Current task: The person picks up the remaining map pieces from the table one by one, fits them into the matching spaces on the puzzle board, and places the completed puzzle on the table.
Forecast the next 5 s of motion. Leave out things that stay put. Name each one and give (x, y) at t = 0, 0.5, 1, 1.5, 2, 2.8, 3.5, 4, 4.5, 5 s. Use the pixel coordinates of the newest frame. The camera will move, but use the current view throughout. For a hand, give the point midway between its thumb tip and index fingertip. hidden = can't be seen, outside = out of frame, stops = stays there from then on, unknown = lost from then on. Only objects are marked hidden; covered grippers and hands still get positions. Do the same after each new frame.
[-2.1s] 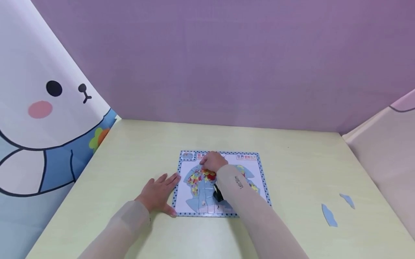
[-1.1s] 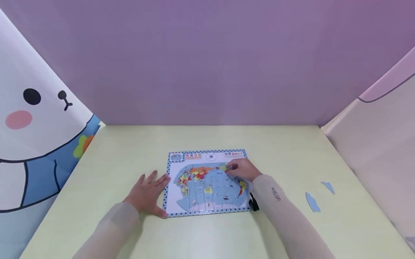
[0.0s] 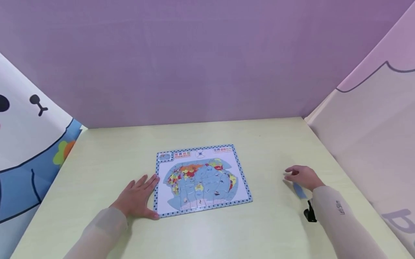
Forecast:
larger blue puzzle piece: (299, 190) (299, 190) (298, 190) (300, 193) (303, 194) (286, 185) (251, 174) (255, 180) (255, 183) (246, 173)
right hand: (284, 176) (299, 187) (296, 190) (298, 192) (298, 193) (282, 182) (253, 173) (259, 182) (254, 183) (245, 174)

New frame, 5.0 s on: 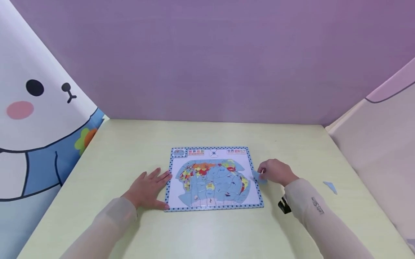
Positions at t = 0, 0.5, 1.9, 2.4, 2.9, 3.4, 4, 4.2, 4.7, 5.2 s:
larger blue puzzle piece: (259, 177) (227, 172) (181, 180) (179, 183) stops
right hand: (258, 178) (227, 170) (177, 175) (175, 177) (174, 181) (175, 183) (175, 186) (175, 186) stops

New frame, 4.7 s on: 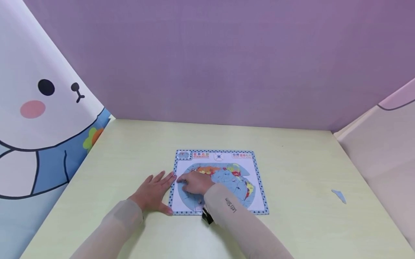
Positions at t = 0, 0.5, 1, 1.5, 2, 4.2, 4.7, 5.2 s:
right hand: (178, 187) (180, 185) (200, 180) (214, 178) (229, 178) unknown

